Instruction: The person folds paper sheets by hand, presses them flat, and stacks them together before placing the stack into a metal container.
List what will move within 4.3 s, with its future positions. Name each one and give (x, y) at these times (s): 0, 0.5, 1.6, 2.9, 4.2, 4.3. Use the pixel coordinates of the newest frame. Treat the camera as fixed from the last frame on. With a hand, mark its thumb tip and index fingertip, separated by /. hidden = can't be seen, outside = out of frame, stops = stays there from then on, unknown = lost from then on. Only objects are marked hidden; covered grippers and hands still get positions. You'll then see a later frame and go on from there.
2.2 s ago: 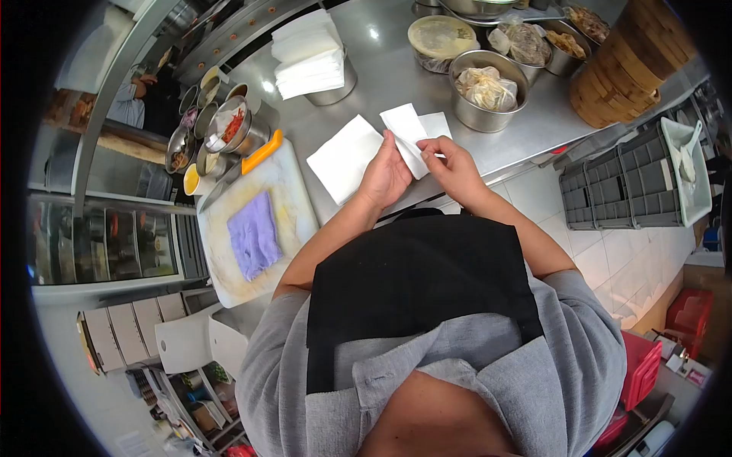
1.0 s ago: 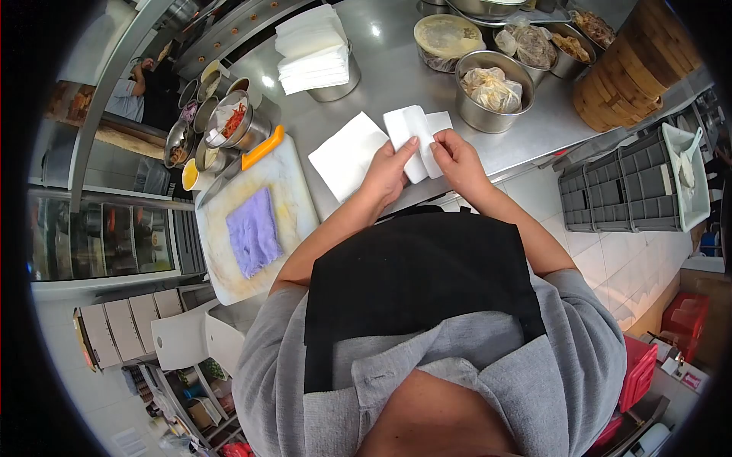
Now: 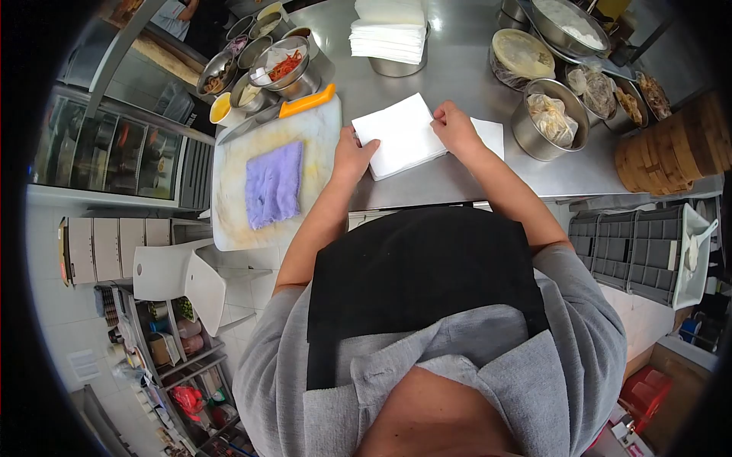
white paper sheet: (488, 138) (488, 138) (488, 138) (493, 133) (450, 136) (442, 137)
left hand: (377, 143)/(358, 131) (386, 141)/(363, 108) (425, 164)/(410, 123) (473, 110)/(499, 129) (447, 126)/(470, 135) (409, 114)/(457, 124)
right hand: (434, 122)/(439, 116) (436, 122)/(441, 113) (415, 170)/(435, 140) (482, 177)/(489, 170) (459, 138)/(457, 143) (460, 134)/(458, 134)

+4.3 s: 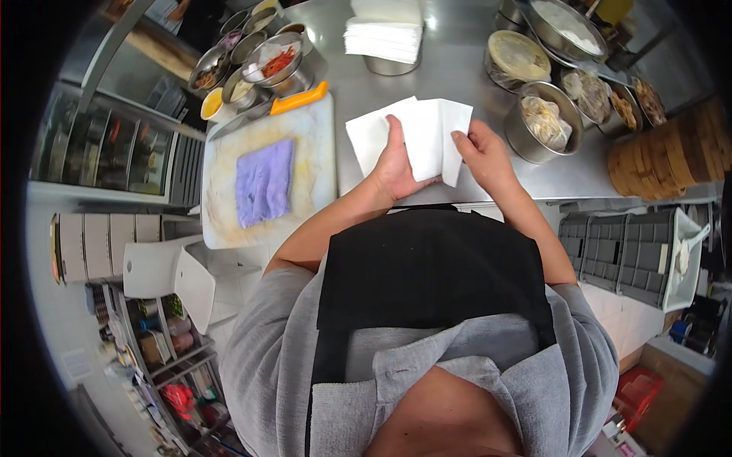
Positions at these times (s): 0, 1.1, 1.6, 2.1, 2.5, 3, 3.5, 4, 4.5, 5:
white paper sheet: (436, 139) (387, 132) (384, 121) (384, 121) (384, 121) hidden hidden hidden hidden hidden
small stack of white paper sheets: (371, 137) (371, 137) (371, 137) (371, 137) (371, 137) (394, 139) (417, 113) (406, 122) (411, 132) (417, 137)
left hand: (402, 114)/(450, 125) (366, 132)/(345, 120) (397, 143)/(386, 110) (404, 148)/(384, 116) (385, 146)/(348, 127) (378, 137)/(339, 131) (397, 128)/(389, 111) (399, 137)/(382, 117) (396, 134)/(380, 121) (437, 158)/(419, 115)
right hand: (453, 135)/(451, 136) (416, 117)/(423, 107) (380, 130)/(379, 112) (392, 116)/(394, 96) (414, 133)/(421, 110) (418, 136)/(435, 108) (430, 120)/(432, 95) (420, 131)/(428, 109) (427, 131)/(429, 119) (433, 137)/(444, 119)

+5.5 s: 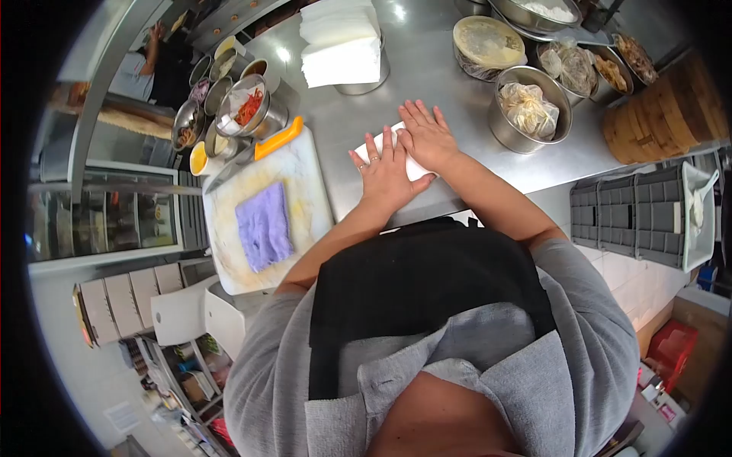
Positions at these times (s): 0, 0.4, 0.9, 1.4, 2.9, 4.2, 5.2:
small stack of white paper sheets: (396, 153) (396, 153) (396, 153) (396, 153) (407, 126) (331, 69) (340, 62)
large stack of white paper sheets: (341, 45) (341, 45) (341, 45) (340, 27) (336, 55) (343, 28) (343, 28)
left hand: (428, 181)/(398, 131) (423, 182)/(389, 132) (362, 133)/(354, 107) (353, 78)/(337, 40) (395, 117)/(364, 69) (315, 72)/(279, 67) (330, 78)/(283, 45)
right hand: (402, 134)/(404, 108) (404, 135)/(398, 112) (418, 149)/(410, 124) (418, 151)/(427, 120) (429, 109)/(436, 86) (344, 67)/(348, 54) (361, 95)/(364, 79)

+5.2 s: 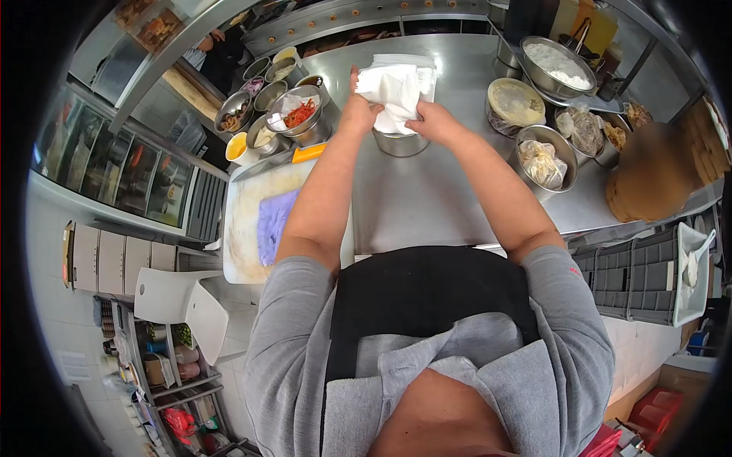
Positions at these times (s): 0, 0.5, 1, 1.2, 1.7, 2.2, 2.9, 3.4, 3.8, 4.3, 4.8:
small stack of white paper sheets: (392, 95) (396, 95) (398, 103) (397, 112) (397, 122) hidden hidden hidden hidden hidden hidden
large stack of white paper sheets: (407, 66) (407, 66) (393, 74) (395, 82) (391, 93) (393, 103) (393, 95) (386, 98) (382, 99) (373, 99) (383, 134)
round metal container: (401, 143) (401, 143) (401, 143) (401, 143) (401, 143) (384, 151) (406, 148) (409, 159) (391, 162) (377, 165) (378, 176)
left hand: (381, 106)/(350, 66) (382, 115)/(355, 71) (387, 126)/(352, 80) (387, 130)/(353, 82) (388, 133)/(348, 98) (386, 124)/(353, 99) (398, 132)/(394, 106) (410, 123)/(421, 111) (402, 119)/(404, 102) (399, 125)/(400, 107) (347, 97)/(367, 102)
right hand: (405, 127)/(409, 114) (405, 130)/(407, 116) (425, 119)/(430, 115) (422, 126)/(427, 119) (424, 151)/(426, 137) (404, 158)/(391, 137) (416, 158)/(411, 150) (410, 159)/(408, 155) (399, 170)/(403, 157) (395, 181)/(396, 165) (411, 180)/(392, 152)

